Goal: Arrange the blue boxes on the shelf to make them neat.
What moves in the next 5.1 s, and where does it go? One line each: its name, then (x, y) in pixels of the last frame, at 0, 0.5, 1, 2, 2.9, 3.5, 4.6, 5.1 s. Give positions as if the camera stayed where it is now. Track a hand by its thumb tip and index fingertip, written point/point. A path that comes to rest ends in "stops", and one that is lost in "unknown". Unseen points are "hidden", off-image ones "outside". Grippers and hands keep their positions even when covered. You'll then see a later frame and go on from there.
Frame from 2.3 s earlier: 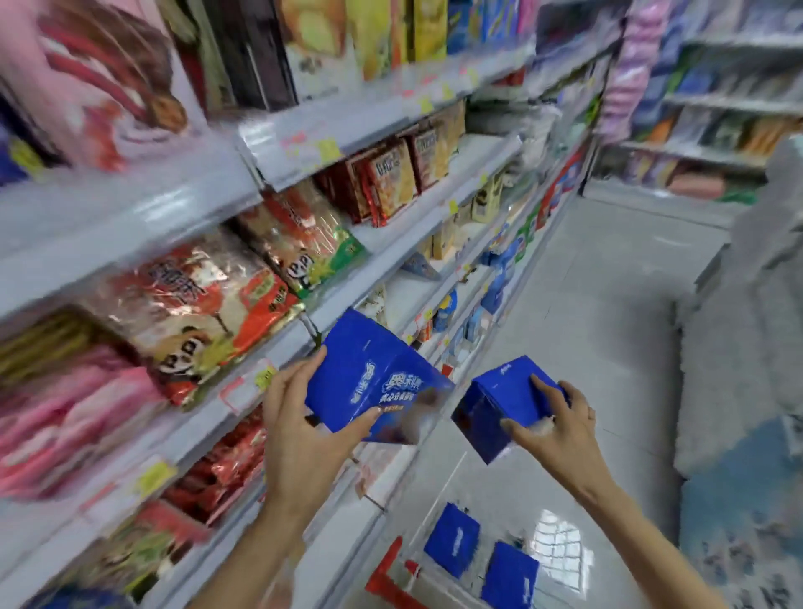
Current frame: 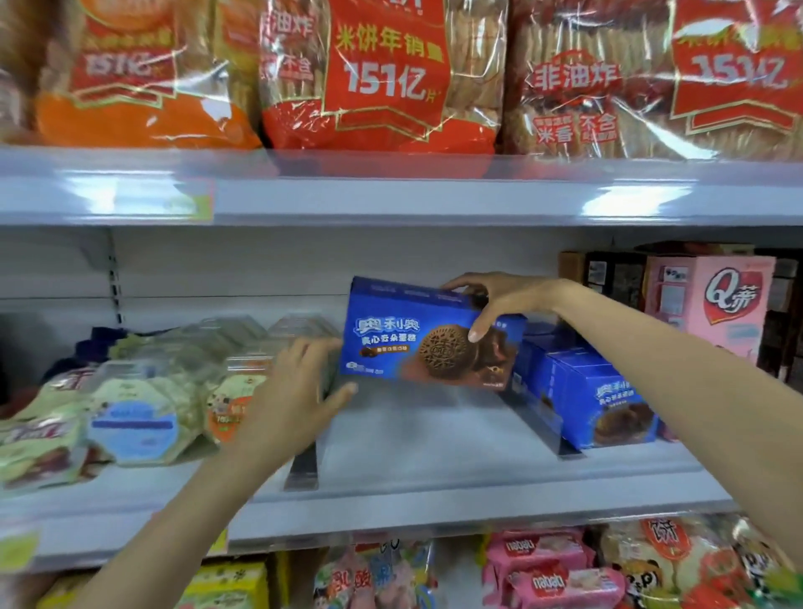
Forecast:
large blue Oreo box: (429, 335) (407, 352) (405, 354) hidden hidden hidden hidden (422, 356)
large blue Oreo box: outside outside outside outside outside outside outside (567, 465)
left hand: (362, 384)/(349, 346) (379, 486)/(364, 457) (378, 484)/(363, 451) outside outside outside outside (518, 539)/(465, 390)
right hand: (466, 333)/(438, 296) (437, 355)/(422, 319) (433, 353)/(425, 319) outside outside outside unknown

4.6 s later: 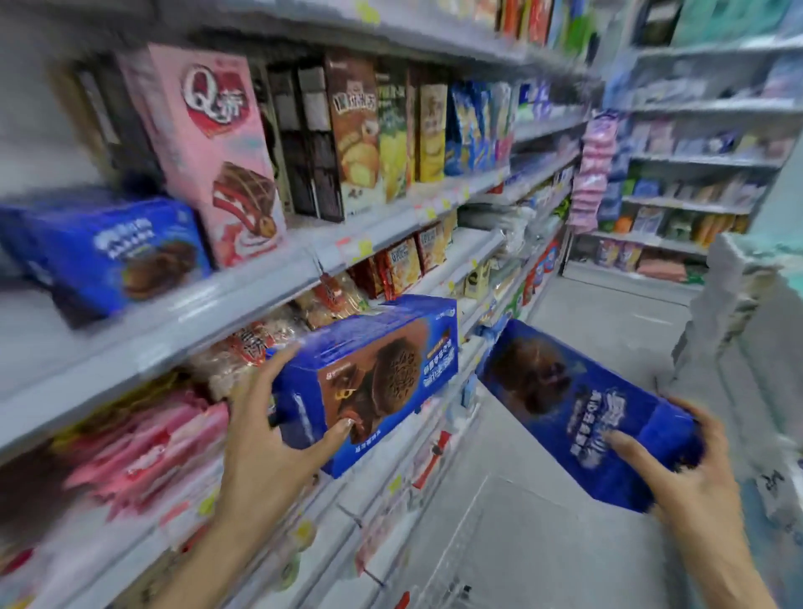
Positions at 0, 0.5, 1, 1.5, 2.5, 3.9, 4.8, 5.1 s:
small blue Oreo box: (132, 255) (132, 255) (132, 255) (132, 255) (132, 255) (97, 220) outside outside
large blue Oreo box: (368, 379) hidden outside outside hidden outside stops
large blue Oreo box: (587, 414) (399, 286) (131, 248) (99, 217) outside outside outside outside
small blue Oreo box: (44, 236) (44, 236) (44, 236) (44, 236) (44, 236) (44, 236) (77, 240) (105, 246)
right hand: (603, 437)/(656, 401) (470, 312)/(501, 249) (250, 253)/(296, 196) (219, 217)/(244, 173) outside (107, 240)/(58, 159) (86, 267)/(40, 201) (105, 266)/(34, 197)

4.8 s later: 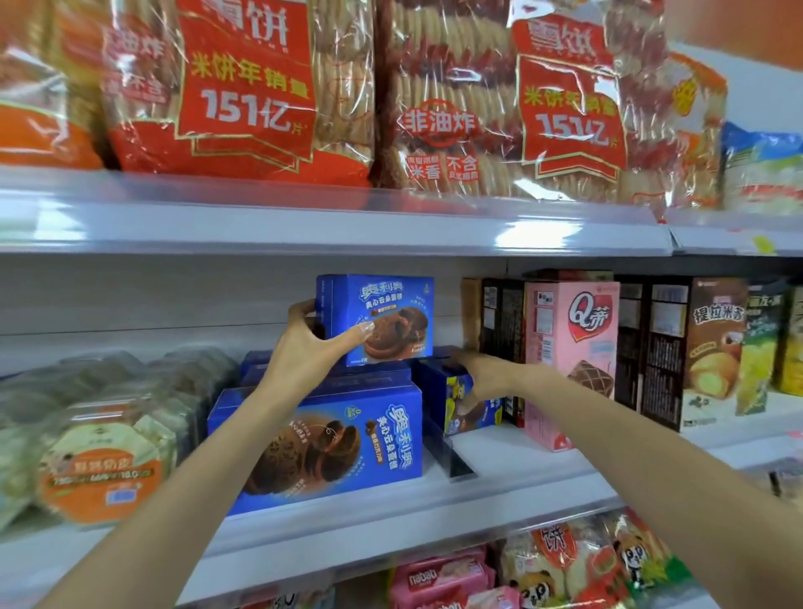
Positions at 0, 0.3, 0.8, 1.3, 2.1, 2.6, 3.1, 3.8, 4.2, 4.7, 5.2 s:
small blue Oreo box: (376, 319) (372, 313) (398, 314) (384, 309) (397, 307) (383, 302) (368, 296) (336, 298) (351, 292) (469, 318) (482, 351)
small blue Oreo box: (459, 396) (478, 407) (486, 405) (497, 421) (477, 410) (482, 391) (474, 415) stops
small blue Oreo box: (427, 368) (427, 368) (427, 368) (427, 368) (427, 368) (427, 368) (427, 368) (433, 356) (454, 319) (601, 391) (630, 444)
left hand: (373, 323)/(327, 300) (368, 315)/(322, 296) (399, 315)/(348, 297) (384, 312)/(336, 296) (394, 307)/(349, 294) (380, 303)/(337, 295) (370, 298)/(320, 287) (332, 301)/(286, 290) (350, 290)/(303, 286) (467, 318)/(433, 311) (474, 369)/(447, 269)
right hand: (458, 416)/(442, 361) (474, 422)/(445, 361) (493, 421)/(467, 351) (488, 418)/(460, 369) (465, 393)/(488, 359) (482, 395)/(452, 335) (476, 395)/(454, 362) (434, 376)/(427, 354) (439, 333)/(438, 279) (564, 385)/(550, 315) (569, 439)/(551, 363)

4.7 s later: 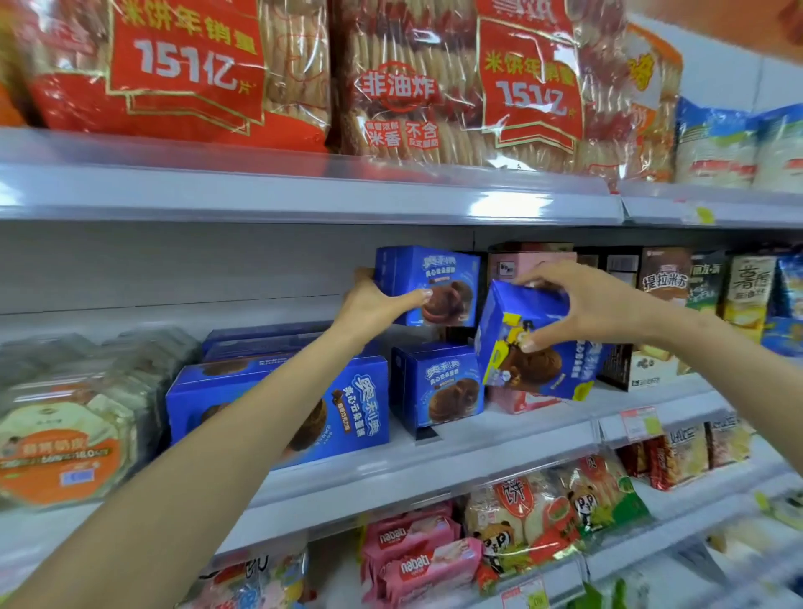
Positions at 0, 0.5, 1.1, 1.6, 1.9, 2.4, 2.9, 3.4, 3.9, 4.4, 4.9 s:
small blue Oreo box: (429, 286) (441, 319) (417, 306) (407, 300) (404, 289) (404, 289) (404, 289) (402, 302) (403, 303) (356, 279) (347, 279)
small blue Oreo box: (438, 384) (438, 384) (424, 365) (411, 353) (388, 329) stops
small blue Oreo box: (537, 342) (558, 390) (573, 391) (558, 372) (523, 337) (476, 328) (482, 316) (495, 323) (460, 342) (427, 348) (421, 357)
left hand: (430, 288)/(397, 282) (438, 338)/(410, 240) (421, 353)/(424, 273) (412, 339)/(417, 272) (462, 294)/(458, 306) (443, 286)/(458, 310) (448, 318)/(458, 290) (396, 291)/(376, 261) (398, 299)/(383, 277) (344, 269)/(322, 244) (335, 269)/(309, 242)
right hand: (519, 348)/(509, 283) (524, 399)/(510, 329) (536, 411)/(521, 338) (524, 394)/(510, 327) (497, 326)/(498, 281) (468, 383)/(477, 296) (500, 319)/(509, 295) (498, 327)/(514, 275) (459, 358)/(461, 293) (431, 351)/(406, 304) (422, 367)/(397, 329)

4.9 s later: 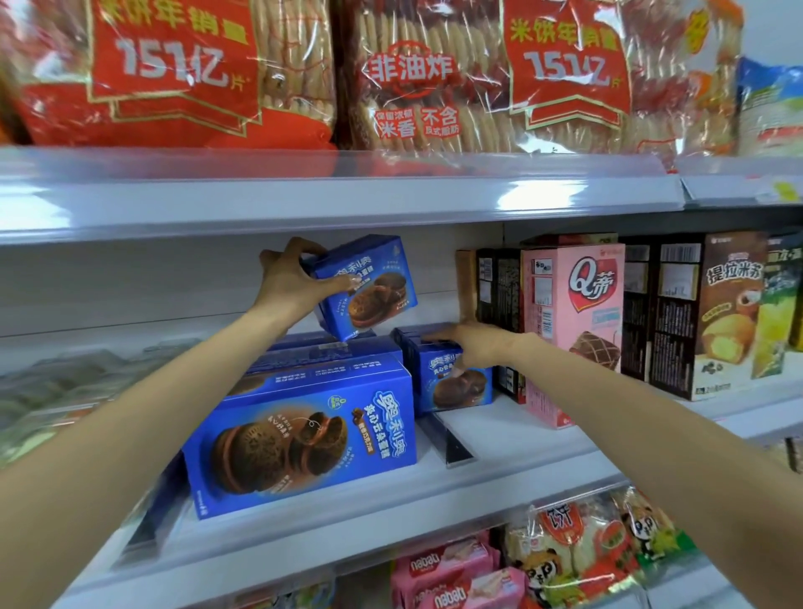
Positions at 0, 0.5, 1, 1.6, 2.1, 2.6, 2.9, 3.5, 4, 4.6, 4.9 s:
small blue Oreo box: (365, 286) (457, 309) (496, 372) (481, 414) stops
large blue Oreo box: (320, 353) (320, 353) (320, 353) (320, 353) (320, 353) (320, 353) (320, 353) (320, 353) (320, 353) (331, 396) (315, 398)
large blue Oreo box: (301, 434) (301, 434) (304, 435) (308, 431) (313, 437) (318, 418) (390, 455) (284, 479) (298, 461) outside outside
small blue Oreo box: (449, 370) (421, 386) (421, 386) (421, 386) (421, 386) (421, 386) (421, 386) (421, 386) hidden hidden hidden
left hand: (352, 276)/(325, 248) (457, 300)/(425, 268) (377, 390)/(370, 342) (269, 434)/(268, 369) (251, 441)/(269, 380) (321, 415)/(303, 312) (288, 417)/(279, 402) (331, 413)/(259, 440) (289, 443)/(273, 392) outside/(20, 383) outside
right hand: (451, 376)/(423, 335) (462, 296)/(440, 241) (491, 376)/(455, 314) (395, 376)/(364, 326) (392, 414)/(366, 363) (377, 388)/(370, 320) (429, 426)/(453, 368) (324, 554)/(287, 510) (372, 411)/(350, 365) (362, 378)/(361, 333) (365, 388)/(370, 351)

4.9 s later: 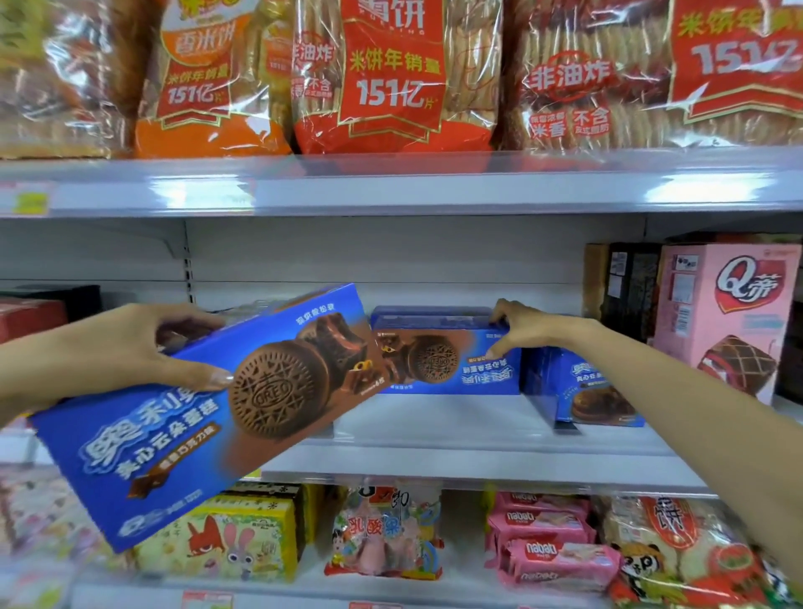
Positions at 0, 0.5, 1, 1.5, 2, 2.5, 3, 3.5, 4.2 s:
large blue Oreo box: (442, 355) (443, 355) (448, 341) (502, 331) (460, 324) (439, 322) (442, 305) stops
large blue Oreo box: (220, 412) (219, 438) (240, 482) (344, 459) (361, 462) (392, 417) (433, 366) (432, 379) (441, 377)
left hand: (208, 394)/(241, 333) (206, 420)/(243, 347) (236, 463)/(267, 388) (337, 443)/(356, 371) (358, 441)/(376, 374) (386, 397)/(399, 331) (430, 348)/(435, 308) (402, 371)/(401, 325) (402, 365)/(397, 326)
right hand: (484, 355)/(491, 326) (414, 352)/(425, 325) (415, 315)/(409, 257) (513, 290)/(553, 249) (499, 338)/(527, 285) (478, 349)/(482, 330) (510, 310)/(487, 293) (502, 374)/(487, 326) (505, 375)/(497, 328)

